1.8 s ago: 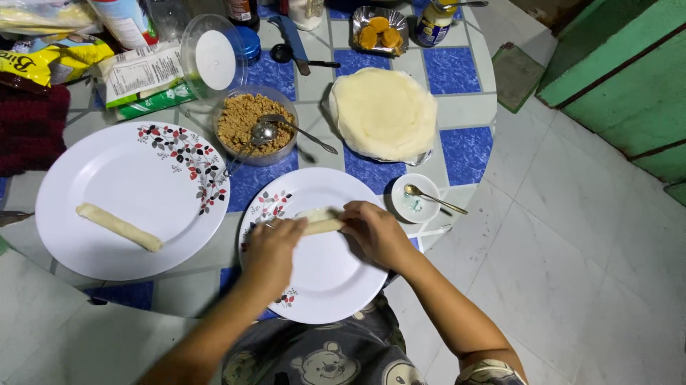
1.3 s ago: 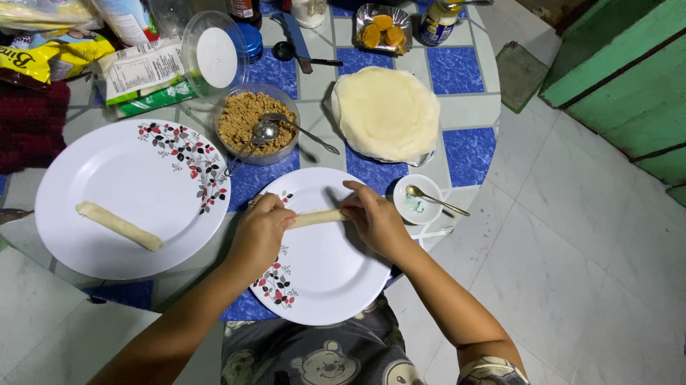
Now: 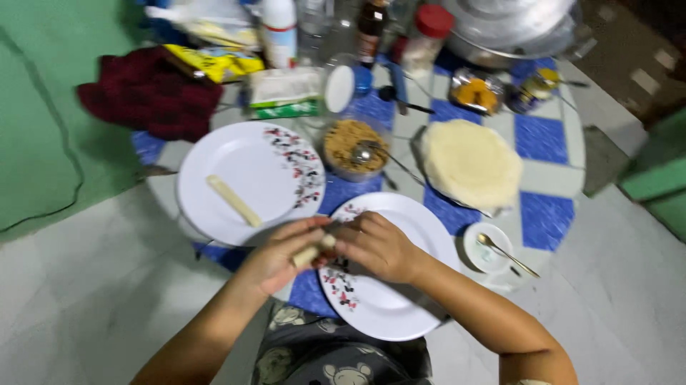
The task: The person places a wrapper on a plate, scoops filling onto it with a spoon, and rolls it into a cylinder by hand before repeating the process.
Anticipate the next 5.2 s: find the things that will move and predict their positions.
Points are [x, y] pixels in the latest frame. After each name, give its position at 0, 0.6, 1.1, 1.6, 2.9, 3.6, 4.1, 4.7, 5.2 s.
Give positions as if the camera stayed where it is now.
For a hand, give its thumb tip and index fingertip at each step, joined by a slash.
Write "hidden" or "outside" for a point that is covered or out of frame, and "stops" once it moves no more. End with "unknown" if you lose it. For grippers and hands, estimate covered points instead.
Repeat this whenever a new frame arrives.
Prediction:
rolled spring roll: [313, 251] [220, 188] stops
thin round wrapper: hidden hidden hidden hidden hidden hidden hidden [402, 136] [458, 156]
left hand: [312, 231]/[325, 222] [203, 215]/[192, 198] [217, 214]/[206, 197] [216, 211]/[204, 193] [246, 268]/[245, 267] [144, 293]/[144, 291] [153, 292]/[155, 292] [326, 253]/[341, 219] [391, 235]/[400, 219]
right hand: [341, 246]/[335, 230] [218, 187]/[230, 153] [227, 187]/[234, 155] [225, 185]/[230, 155] [269, 216]/[249, 183] [230, 247]/[204, 217] [223, 262]/[194, 226] [391, 167]/[398, 131] [411, 157]/[423, 125]

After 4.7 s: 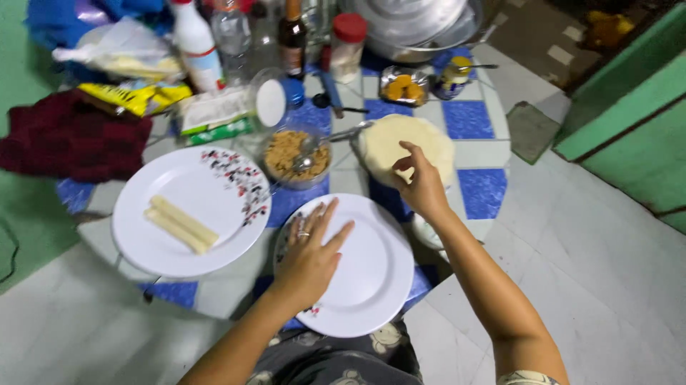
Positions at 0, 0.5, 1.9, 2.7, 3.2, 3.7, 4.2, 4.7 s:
thin round wrapper: [405, 148] [458, 165] [378, 261] stops
long silver spoon: [334, 138] [334, 138] [334, 138] [367, 132] [365, 138] [358, 140] [360, 142] [349, 151]
metal measuring scoop: [300, 166] [300, 166] [300, 166] [357, 153] [338, 135] [333, 142] stops
left hand: [338, 257]/[351, 224] [399, 240]/[407, 225] [348, 232]/[351, 213] [322, 169]/[322, 163] [312, 157]/[313, 158] [316, 167]/[313, 169] stops
right hand: [395, 176]/[402, 143] [414, 168]/[424, 138] [404, 232]/[407, 204] [388, 136]/[371, 109] [388, 147]/[376, 127] [377, 146]/[374, 118] [382, 157]/[379, 119] [366, 162]/[367, 131]

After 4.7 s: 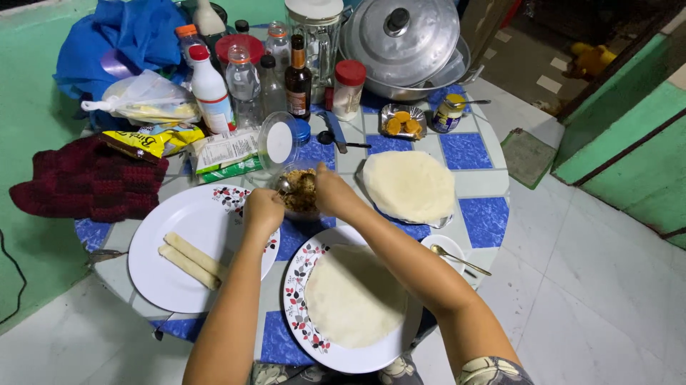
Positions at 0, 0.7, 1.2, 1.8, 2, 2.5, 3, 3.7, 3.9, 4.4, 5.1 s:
long silver spoon: [310, 185] [331, 182] [310, 183] [322, 194] [323, 190] [327, 176] [319, 185] [328, 196] [328, 194] [330, 195] [341, 192]
metal measuring scoop: [284, 187] [281, 200] [282, 198] [294, 185] [297, 184] [287, 189] [302, 181] [303, 181] [300, 182] [292, 185] [293, 181]
left hand: [276, 203]/[280, 206] [268, 200]/[273, 194] [274, 197]/[275, 193] [273, 197]/[277, 191] [274, 199]/[278, 194] stops
right hand: [328, 192]/[324, 163] [350, 193]/[344, 156] [323, 203]/[317, 172] [331, 194]/[332, 174] [337, 192]/[335, 174] [343, 194]/[340, 170] [340, 216]/[331, 183] [338, 206]/[336, 187] [340, 204]/[342, 177] [341, 206]/[341, 178] [356, 203]/[356, 185]

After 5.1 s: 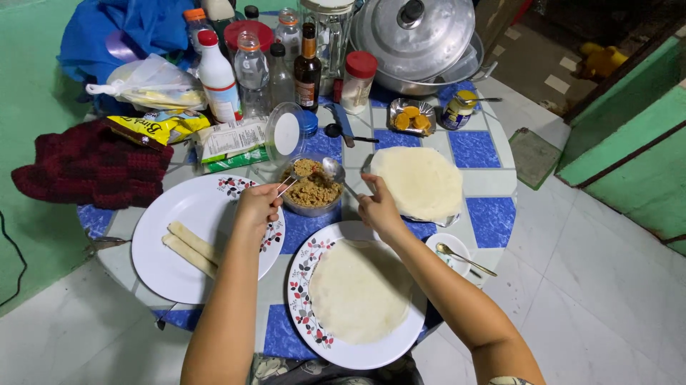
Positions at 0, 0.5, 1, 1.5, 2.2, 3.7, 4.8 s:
long silver spoon: [347, 186] [351, 189] [414, 261] [404, 289] [391, 297] [399, 271] [405, 303]
metal measuring scoop: [299, 172] [304, 176] [352, 263] [355, 283] [357, 288] [307, 186] [306, 186]
portion of brown filling: [305, 167] [310, 172] [358, 265] [359, 286] [360, 295] [367, 299] [366, 298]
left hand: [276, 189]/[286, 188] [276, 189]/[285, 186] [323, 251]/[325, 248] [335, 270]/[335, 269] [338, 292]/[340, 295] [291, 188]/[290, 186] [354, 242]/[349, 238]
right hand: [362, 197]/[363, 179] [365, 200]/[368, 175] [437, 279]/[444, 242] [428, 297]/[441, 269] [410, 306]/[417, 279] [424, 285]/[433, 275] [425, 316]/[435, 298]

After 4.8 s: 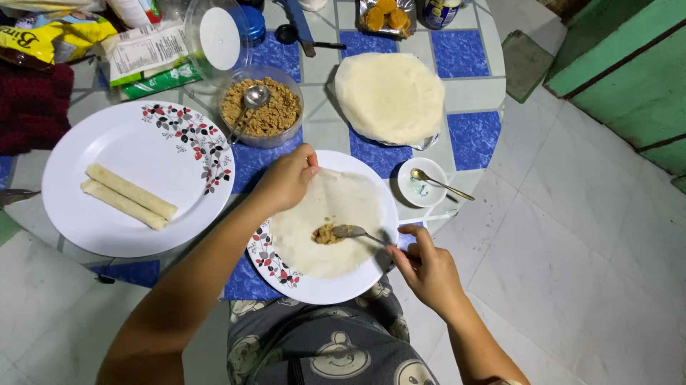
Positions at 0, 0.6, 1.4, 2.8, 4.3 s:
thin round wrapper: [326, 221] [320, 215] [312, 203] [312, 204] [300, 218]
long silver spoon: [370, 236] [360, 228] [358, 205] [364, 232] [354, 205]
portion of brown filling: [326, 234] [320, 231] [321, 212] [321, 224] [325, 221]
left hand: [316, 170]/[310, 165] [305, 199]/[315, 180] [302, 171]/[298, 161] [297, 210]/[305, 191] [301, 176]/[294, 155]
right hand: [390, 250]/[402, 231] [382, 240]/[391, 220] [383, 224]/[392, 212] [390, 235]/[395, 213] [377, 222]/[386, 208]

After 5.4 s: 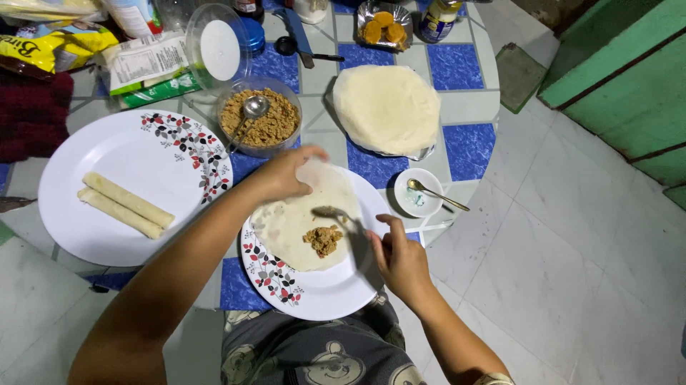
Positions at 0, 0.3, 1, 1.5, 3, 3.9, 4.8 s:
long silver spoon: [349, 219] [370, 226] [355, 255] [344, 245] [341, 249] [338, 245] [329, 252]
left hand: [310, 193]/[322, 161] [296, 214]/[294, 192] [296, 220]/[301, 190] [288, 212]/[305, 206] [290, 217]/[308, 208] [291, 222]/[311, 210] [289, 224]/[310, 217]
right hand: [369, 235]/[380, 217] [393, 249]/[401, 236] [382, 262]/[389, 242] [368, 254]/[374, 233] [370, 256]/[375, 239] [363, 253]/[368, 235] [357, 261]/[362, 247]

